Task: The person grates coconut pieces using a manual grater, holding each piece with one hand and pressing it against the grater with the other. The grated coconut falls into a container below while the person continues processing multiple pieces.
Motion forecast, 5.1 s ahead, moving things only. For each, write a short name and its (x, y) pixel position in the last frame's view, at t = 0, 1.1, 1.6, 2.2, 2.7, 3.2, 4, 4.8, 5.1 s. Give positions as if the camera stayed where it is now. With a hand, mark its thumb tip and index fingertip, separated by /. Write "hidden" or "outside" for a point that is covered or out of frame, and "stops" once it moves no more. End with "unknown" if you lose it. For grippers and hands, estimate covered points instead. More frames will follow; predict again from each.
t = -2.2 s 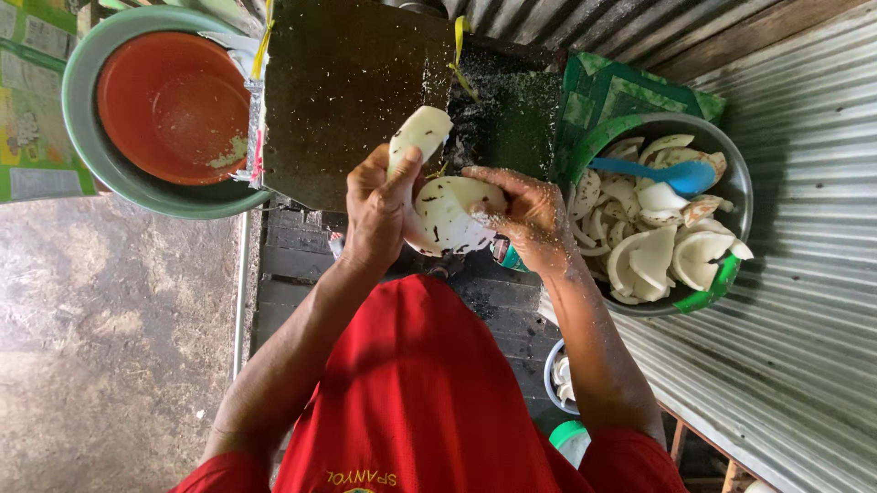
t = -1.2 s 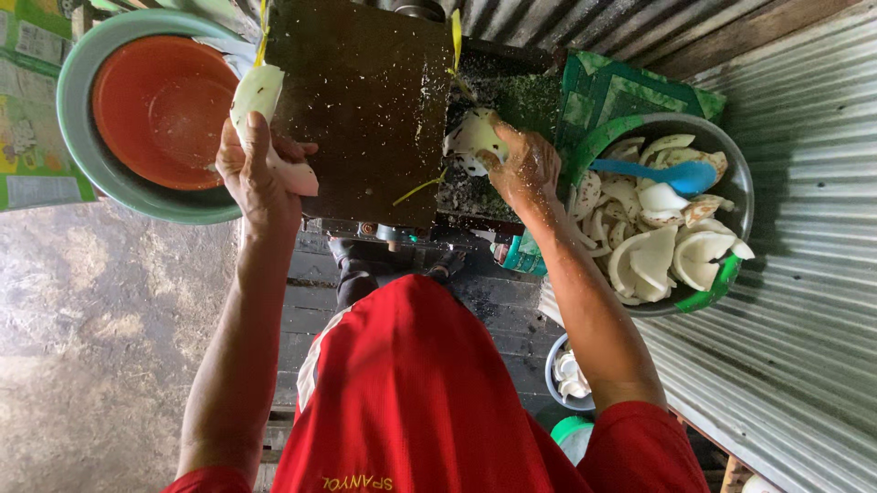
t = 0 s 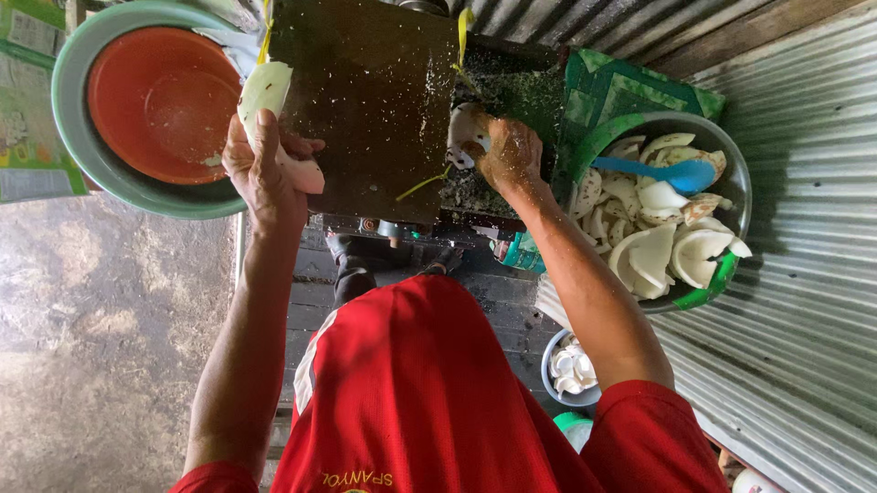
rounded speckled coconut piece: (467, 134) (464, 137) (459, 137) (458, 136) (457, 137) (457, 137) (454, 133) (500, 115) hidden
long curved coconut piece: (270, 116) (273, 113) (272, 114) (271, 116) (271, 116) (270, 115) (269, 114) (366, 128) (469, 201)
left hand: (262, 114)/(273, 105) (269, 107)/(279, 104) (266, 109)/(276, 106) (266, 110)/(276, 107) (266, 110)/(278, 108) (265, 110)/(278, 109) (266, 109)/(277, 106) (365, 150)/(368, 138) (470, 214)/(474, 208)
right hand: (468, 148)/(477, 115) (481, 147)/(480, 127) (476, 144)/(472, 134) (478, 145)/(467, 137) (473, 138)/(471, 140) (475, 135)/(466, 125) (468, 128)/(464, 123) (495, 110)/(493, 83) (496, 207)/(478, 189)

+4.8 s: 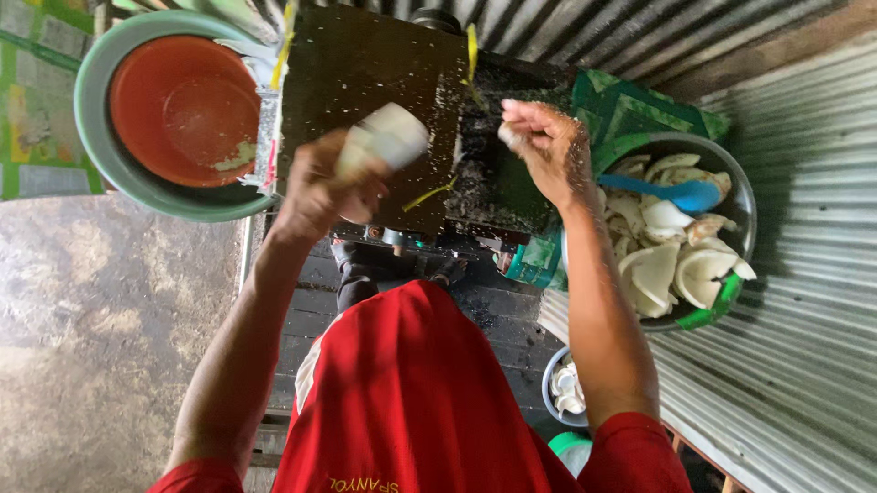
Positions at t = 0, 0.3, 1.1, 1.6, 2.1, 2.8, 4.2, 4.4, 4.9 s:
long curved coconut piece: (380, 144) (476, 216) (485, 144) (481, 142) (481, 144) (475, 151) (470, 146) (468, 145) (490, 142)
left hand: (378, 164)/(382, 154) (477, 229)/(481, 223) (353, 147)/(272, 89) (350, 144)/(265, 89) stops
right hand: (504, 130)/(503, 104) (502, 223)/(485, 205) (532, 164)/(512, 134) (507, 156)/(509, 136) (502, 161)/(503, 136) (494, 164)/(493, 136) (484, 158)/(476, 136) (484, 158)/(486, 154) (494, 143)/(504, 132)

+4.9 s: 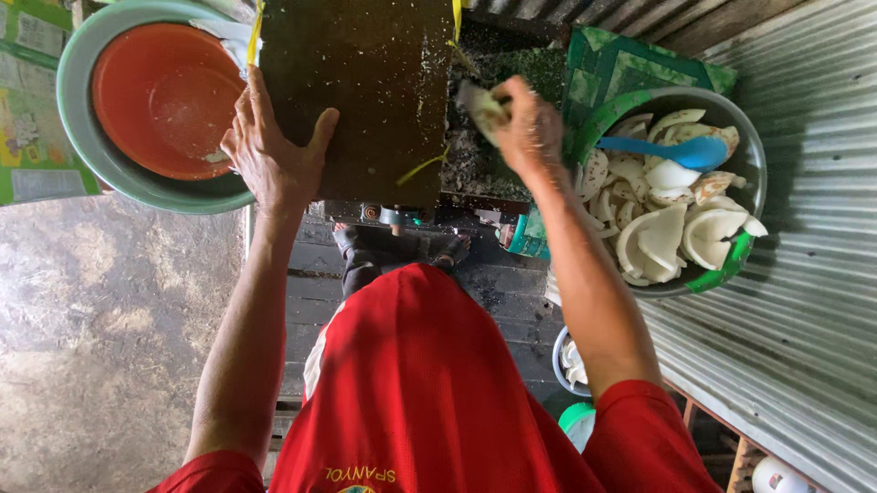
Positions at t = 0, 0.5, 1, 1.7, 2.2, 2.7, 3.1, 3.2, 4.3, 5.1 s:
long curved coconut piece: (484, 110) (501, 146) (461, 138) (455, 132) (465, 123) (460, 121) (453, 119) (452, 121) hidden hidden
domed speckled coconut piece: (593, 174) (593, 174) (593, 174) (593, 174) (593, 174) (593, 174) (593, 174) (593, 174) (570, 171) (594, 171)
left hand: (335, 115)/(243, 65) (334, 118)/(244, 69) (335, 119)/(245, 69) (335, 121)/(247, 74) (335, 120)/(247, 70) (333, 120)/(245, 70) (333, 120)/(246, 71) (333, 118)/(244, 70) (281, 120)/(204, 68) (282, 104)/(206, 54)
right hand: (488, 110)/(498, 98) (518, 152)/(514, 133) (468, 145)/(463, 124) (457, 129)/(460, 125) (481, 127)/(476, 112) (473, 130)/(469, 119) (469, 124)/(459, 118) (467, 124)/(458, 121) (575, 177)/(588, 165) (595, 192)/(620, 148)

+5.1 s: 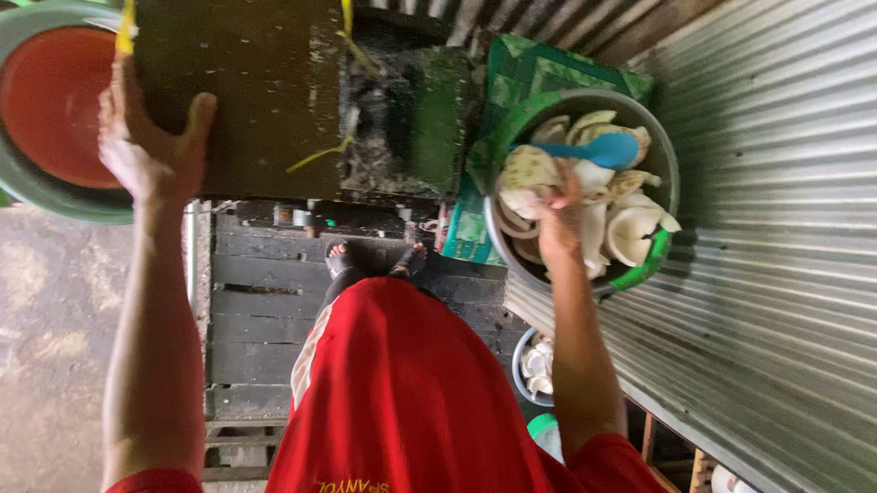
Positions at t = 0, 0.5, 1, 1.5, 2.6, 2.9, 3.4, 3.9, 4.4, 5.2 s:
domed speckled coconut piece: (529, 179) (436, 132) (409, 129) (399, 126) (399, 121) (397, 122) (394, 121) (392, 122) stops
left hand: (203, 110)/(119, 59) (241, 100)/(149, 50) (252, 107)/(160, 56) (249, 110)/(157, 60) stops
right hand: (529, 199)/(551, 158) (452, 141)/(441, 88) (422, 138)/(410, 96) (417, 142)/(417, 109) (406, 134)/(413, 118) (413, 131)/(416, 126) (416, 125)/(420, 118) (401, 139)/(417, 107) (397, 142)/(407, 112) (404, 146)/(413, 114)

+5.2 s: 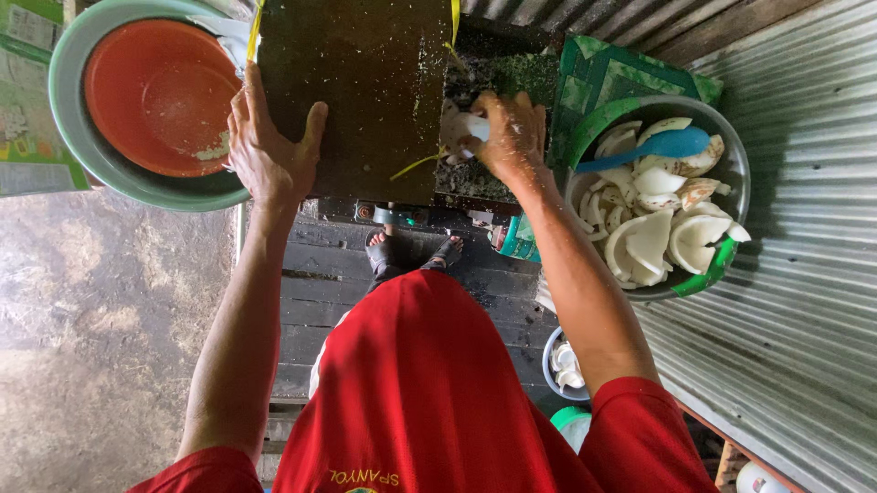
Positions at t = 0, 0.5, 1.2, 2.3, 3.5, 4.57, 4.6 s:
domed speckled coconut piece: (462, 129) (464, 122) (455, 119) (452, 124) (449, 122) (439, 125) (439, 125)
right hand: (464, 144)/(476, 112) (476, 131)/(480, 106) (473, 129)/(470, 113) (475, 136)/(466, 119) (478, 113)/(464, 119) (455, 126)/(451, 121) (455, 126)/(451, 120)

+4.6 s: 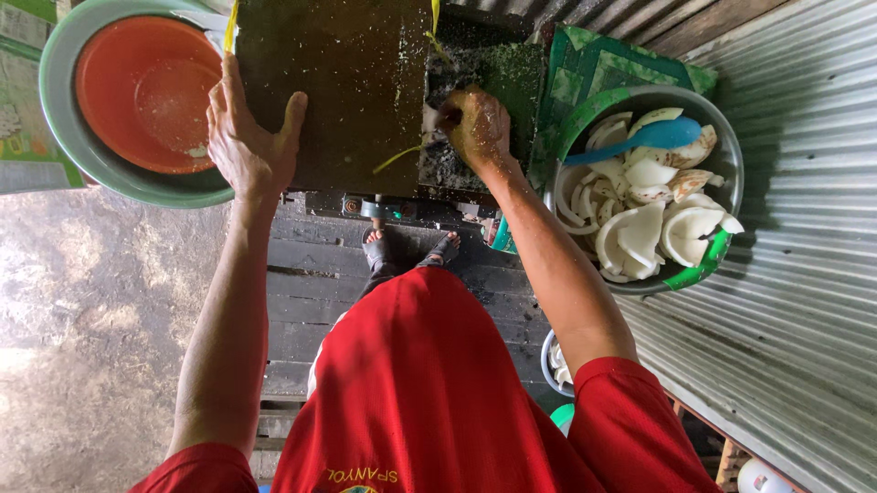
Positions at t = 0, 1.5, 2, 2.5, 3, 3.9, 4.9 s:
broad white coconut piece: (640, 236) (630, 241) (667, 198) (482, 76) (459, 78) (482, 81) (454, 141)
left hand: (302, 99)/(221, 51) (269, 113)/(194, 62) (263, 106)/(188, 55) (299, 96)/(221, 49) stops
right hand: (447, 120)/(442, 114) (606, 241)/(635, 210) (665, 216)/(688, 194) (486, 91)/(493, 42) (465, 90)/(474, 72) (488, 89)/(499, 41) (461, 157)/(471, 118)

